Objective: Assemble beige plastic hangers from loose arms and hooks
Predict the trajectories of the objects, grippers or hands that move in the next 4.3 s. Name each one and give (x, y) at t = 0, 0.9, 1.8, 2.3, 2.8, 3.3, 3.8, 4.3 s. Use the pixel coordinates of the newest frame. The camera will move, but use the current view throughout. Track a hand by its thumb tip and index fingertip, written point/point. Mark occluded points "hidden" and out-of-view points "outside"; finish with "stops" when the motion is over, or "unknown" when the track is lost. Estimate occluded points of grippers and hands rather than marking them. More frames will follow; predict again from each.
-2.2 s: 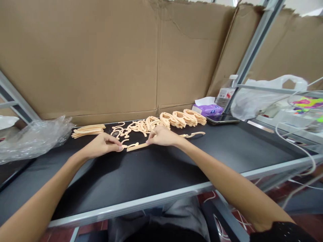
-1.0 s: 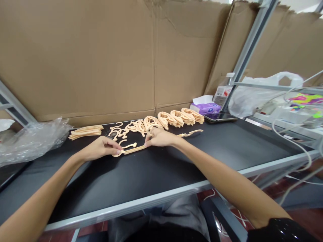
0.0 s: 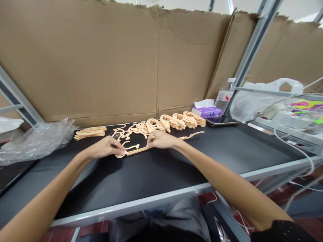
beige folding plastic hanger: (146, 148) (146, 149) (149, 138) (143, 143) (140, 132) (125, 117) (125, 118) (129, 122)
left hand: (125, 154)/(126, 154) (126, 152)/(124, 154) (127, 149)/(126, 149) (135, 148)/(136, 141) (130, 141)/(131, 140) (117, 131)/(117, 129) (118, 131)/(117, 130) (120, 134)/(119, 131)
right hand: (149, 147)/(148, 148) (148, 147)/(148, 149) (148, 133)/(149, 136) (142, 139)/(141, 142) (140, 136)/(140, 130) (144, 129)/(144, 132) (154, 116)/(159, 112) (154, 120)/(157, 114)

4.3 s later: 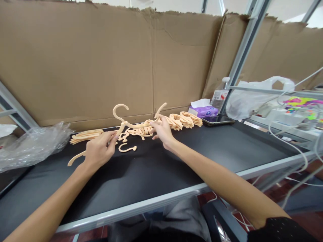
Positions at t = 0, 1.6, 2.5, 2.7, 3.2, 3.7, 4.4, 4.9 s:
beige folding plastic hanger: (125, 124) (128, 128) (128, 124) (128, 128) (125, 140) (132, 136) stops
left hand: (116, 137)/(116, 134) (127, 144)/(126, 140) (115, 131)/(120, 134) (113, 130)/(117, 135) (116, 132)/(120, 136) (125, 137)/(126, 137) (123, 136)/(126, 135) (127, 139)/(128, 135)
right hand: (150, 122)/(154, 116) (147, 123)/(148, 129) (147, 124)/(147, 130) (145, 125)/(147, 133) (140, 132)/(142, 139) (139, 133)/(142, 141) (139, 133)/(142, 140) (138, 133)/(140, 136)

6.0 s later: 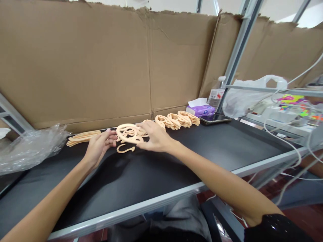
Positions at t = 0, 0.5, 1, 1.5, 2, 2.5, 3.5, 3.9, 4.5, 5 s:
beige folding plastic hanger: (130, 133) (150, 124) stops
beige plastic hook: (124, 150) (124, 150) (124, 150) (124, 150) (124, 150) (122, 152) (133, 144) stops
beige plastic hanger arm: hidden hidden hidden hidden hidden hidden hidden (88, 137) (96, 136) (93, 129)
left hand: (113, 130)/(117, 134) (120, 135)/(121, 136) (121, 139)/(122, 138) (123, 140)/(122, 138) (111, 137)/(113, 136) (105, 144)/(112, 140) (97, 144)/(101, 141) (102, 140)/(102, 143) (107, 138)/(110, 134) (99, 132)/(95, 126)
right hand: (139, 144)/(136, 128) (148, 125)/(151, 120) (139, 127)/(142, 121) (145, 128)/(143, 124) (138, 128)/(138, 128) (128, 151)/(127, 151) (138, 146)/(136, 147) stops

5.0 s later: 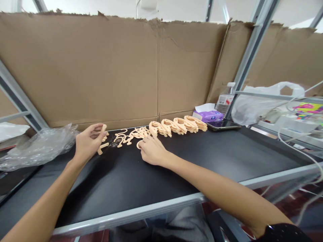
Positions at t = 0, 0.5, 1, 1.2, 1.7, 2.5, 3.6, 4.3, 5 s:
beige plastic hook: (139, 145) (129, 145) (120, 148) (122, 146) (130, 150) (143, 141) (142, 141) (142, 142) (140, 143)
beige plastic hanger arm: (103, 130) (105, 141) (107, 140) (109, 140) (113, 140) (122, 150) stops
left hand: (108, 132)/(105, 127) (108, 129)/(106, 133) (109, 130)/(106, 134) (116, 138)/(113, 137) (119, 142)/(118, 140) (125, 154)/(126, 150) stops
right hand: (143, 149)/(141, 150) (131, 150)/(130, 149) (120, 151)/(122, 152) (128, 155)/(125, 151) (140, 159)/(138, 160) (139, 153)/(138, 152) (138, 154)/(137, 141) (139, 154)/(137, 143) (140, 155)/(137, 146)

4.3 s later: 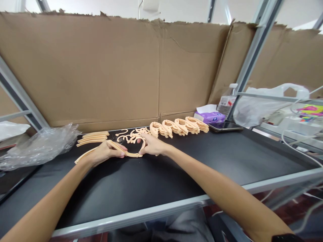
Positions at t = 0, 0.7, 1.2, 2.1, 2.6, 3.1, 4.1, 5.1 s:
beige plastic hook: (142, 143) (141, 144) (140, 143) (150, 124) (149, 125) (145, 130) (133, 136) (130, 128)
beige plastic hanger arm: (124, 151) (123, 152) (123, 152) (127, 137) (125, 139) (123, 142) (124, 148) (122, 144)
beige plastic hanger arm: (86, 154) (86, 154) (86, 154) (86, 154) (100, 155) (135, 158) (126, 161) (131, 148)
left hand: (125, 155)/(127, 151) (126, 155)/(126, 151) (125, 155)/(126, 151) (100, 129)/(104, 131) (111, 148)/(112, 149) (138, 152)/(138, 152) (132, 147)/(132, 149) (129, 142)/(130, 142)
right hand: (140, 155)/(138, 144) (140, 156)/(138, 147) (139, 154)/(139, 145) (145, 135)/(148, 129) (144, 136)/(148, 130) (142, 140)/(144, 134) (134, 152)/(133, 139) (130, 141)/(134, 143)

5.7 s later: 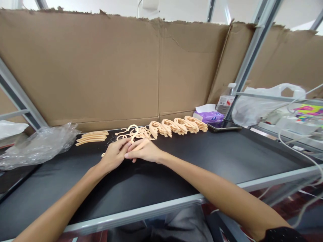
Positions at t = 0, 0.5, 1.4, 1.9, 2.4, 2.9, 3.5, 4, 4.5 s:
beige plastic hook: (135, 128) (129, 129) (132, 156) (133, 158) (130, 153) (126, 151) (121, 127) (120, 119) (126, 114)
beige plastic hanger arm: (124, 145) (122, 143) (121, 148) (120, 148) (120, 150) (120, 146) (119, 142) (116, 140) (118, 138)
beige plastic hanger arm: (141, 145) (144, 142) (144, 140) (145, 142) (145, 142) (145, 142) (139, 137) stops
left hand: (131, 143)/(134, 144) (131, 144)/(130, 144) (131, 150)/(134, 150) (127, 153)/(134, 154) (126, 151)/(132, 151) (128, 150)/(132, 150) (129, 141)/(129, 141) (121, 137)/(123, 141) (114, 135)/(114, 143)
right hand: (124, 159)/(128, 155) (139, 149)/(137, 149) (142, 144)/(136, 142) (142, 146)/(136, 147) (141, 146)/(136, 145) (141, 146)/(137, 144) (141, 136)/(138, 135) (144, 134)/(143, 136) (140, 136)/(138, 139)

